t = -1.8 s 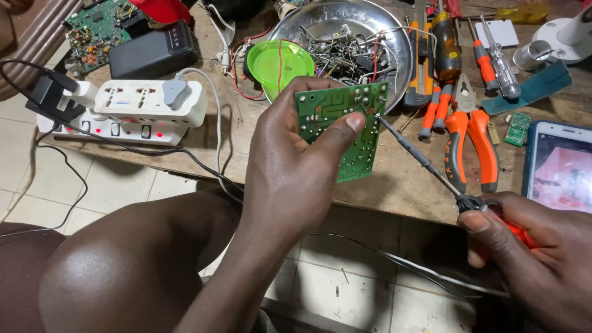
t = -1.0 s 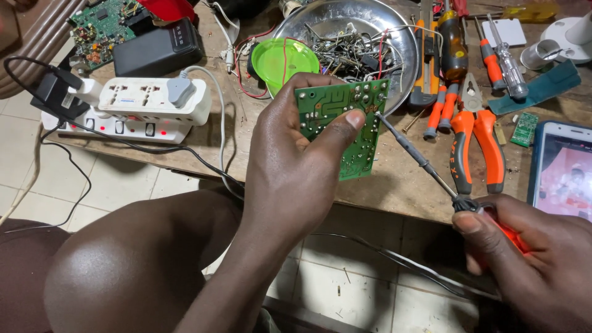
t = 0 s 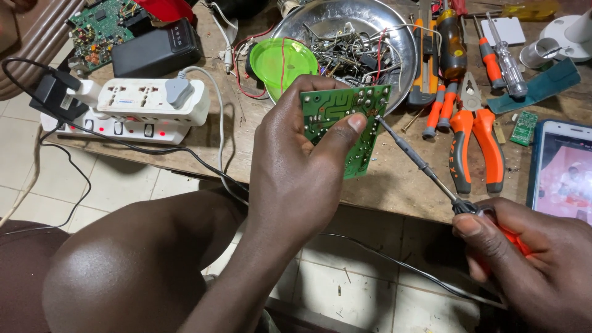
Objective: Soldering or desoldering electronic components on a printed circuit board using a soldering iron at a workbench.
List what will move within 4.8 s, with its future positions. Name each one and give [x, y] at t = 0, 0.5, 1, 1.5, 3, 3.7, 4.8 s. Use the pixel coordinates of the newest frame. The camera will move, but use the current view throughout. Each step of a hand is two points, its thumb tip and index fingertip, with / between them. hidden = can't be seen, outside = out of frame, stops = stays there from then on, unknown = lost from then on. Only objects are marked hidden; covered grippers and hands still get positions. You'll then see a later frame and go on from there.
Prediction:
green printed circuit board: [343, 131] [344, 131] [344, 131] [345, 132] [345, 134] [352, 114] [354, 119]
orange-handled soldering iron: [462, 204] [462, 204] [464, 206] [466, 207] [470, 208] [486, 198] [485, 200]
left hand: [355, 116]/[350, 100] [354, 116]/[352, 101] [355, 116]/[352, 104] [355, 115]/[352, 99] [368, 114]/[360, 116] [372, 111]/[369, 103] [366, 94]/[359, 80]
right hand: [463, 218]/[473, 268] [463, 218]/[478, 270] [464, 219]/[483, 271] [466, 220]/[481, 271] [472, 223]/[472, 257] [488, 208]/[466, 228] [489, 213]/[464, 226]

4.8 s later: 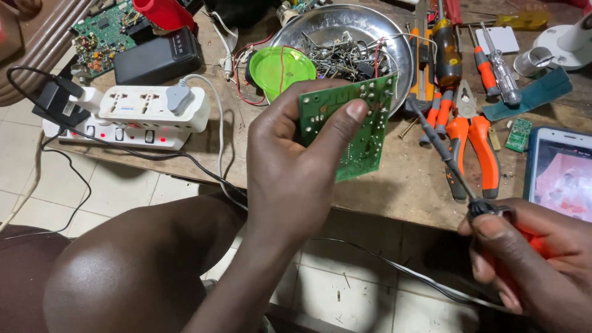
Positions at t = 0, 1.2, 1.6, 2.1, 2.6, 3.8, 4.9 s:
green printed circuit board: [348, 129] [354, 134] [359, 132] [362, 131] [362, 133] [357, 118] [369, 119]
left hand: [360, 105]/[353, 90] [365, 110]/[361, 104] [371, 109]/[365, 107] [376, 113]/[370, 109] [369, 106]/[367, 104] [371, 109]/[367, 106] [393, 119]/[385, 119]

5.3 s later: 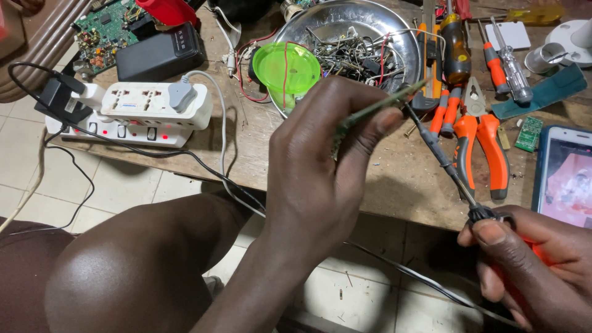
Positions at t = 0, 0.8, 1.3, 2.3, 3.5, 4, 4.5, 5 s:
green printed circuit board: [376, 113] [357, 125] [359, 127] [349, 129] [357, 130] stops
orange-handled soldering iron: [479, 213] [475, 214] [476, 216] [467, 214] stops
left hand: [394, 114]/[387, 114] [357, 93]/[353, 99] [362, 94]/[358, 100] [359, 101]/[345, 94] [366, 111]/[360, 102] stops
right hand: [483, 222]/[458, 243] [480, 223]/[455, 243] [480, 224]/[455, 243] [466, 226]/[451, 258] [468, 224]/[452, 248] stops

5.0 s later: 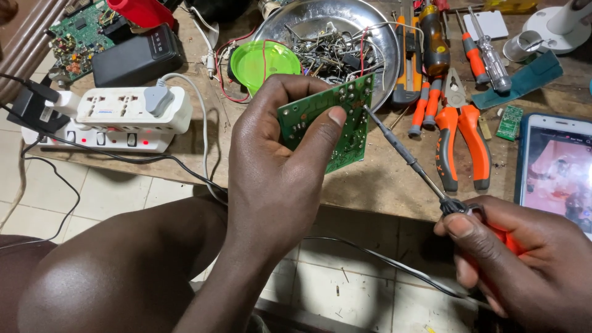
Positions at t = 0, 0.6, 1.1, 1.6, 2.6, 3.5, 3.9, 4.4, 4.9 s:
green printed circuit board: [328, 127] [331, 127] [332, 128] [331, 129] [330, 132] [332, 136] stops
left hand: [336, 109]/[332, 102] [339, 112]/[337, 99] [337, 114]/[335, 99] [336, 111]/[332, 101] [336, 114]/[331, 107] [338, 119]/[335, 112] stops

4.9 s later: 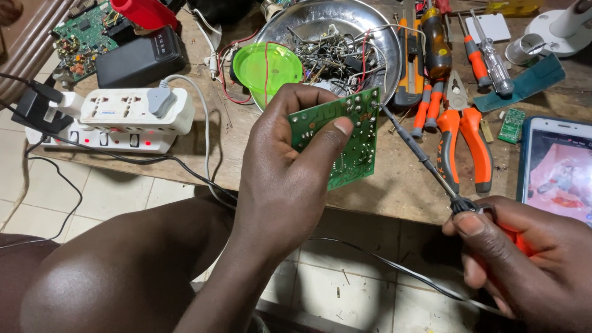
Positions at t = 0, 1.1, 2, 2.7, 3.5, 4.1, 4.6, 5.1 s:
green printed circuit board: [338, 141] [338, 142] [340, 145] [341, 146] stops
right hand: [465, 214]/[441, 235] [466, 216]/[443, 235] [464, 216]/[444, 235] [463, 215]/[445, 235] [457, 214]/[457, 252] [455, 217]/[451, 239] [454, 219]/[452, 246] [454, 217]/[447, 235]

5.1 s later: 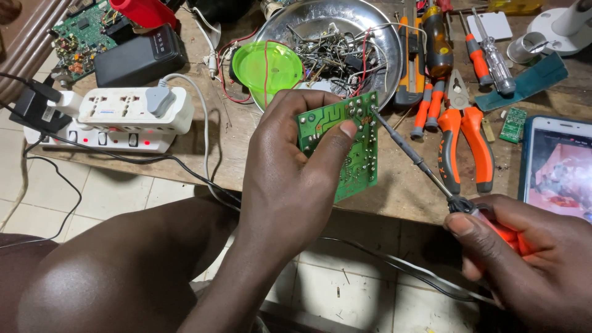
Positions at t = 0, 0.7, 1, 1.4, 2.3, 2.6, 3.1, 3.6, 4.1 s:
green printed circuit board: [340, 149] [342, 146] [342, 146] [341, 146] [343, 156] [351, 160] [411, 188] [396, 179] [387, 168]
orange-handled soldering iron: [458, 203] [457, 202] [459, 201] [459, 202] [464, 194] [476, 187] [499, 155] [473, 149] [452, 149]
left hand: [344, 124]/[340, 106] [347, 129]/[346, 113] [348, 128]/[345, 111] [347, 128]/[345, 114] [344, 121]/[331, 104] [360, 126]/[342, 109] [404, 162]/[394, 145] [411, 212]/[374, 130] [376, 216]/[367, 147]
right hand: [455, 217]/[448, 235] [454, 217]/[448, 237] [457, 215]/[456, 248] [455, 216]/[455, 247] [463, 207]/[468, 242] [475, 202]/[459, 213] [441, 195]/[459, 176] [419, 178]/[440, 172] [416, 179]/[429, 165]

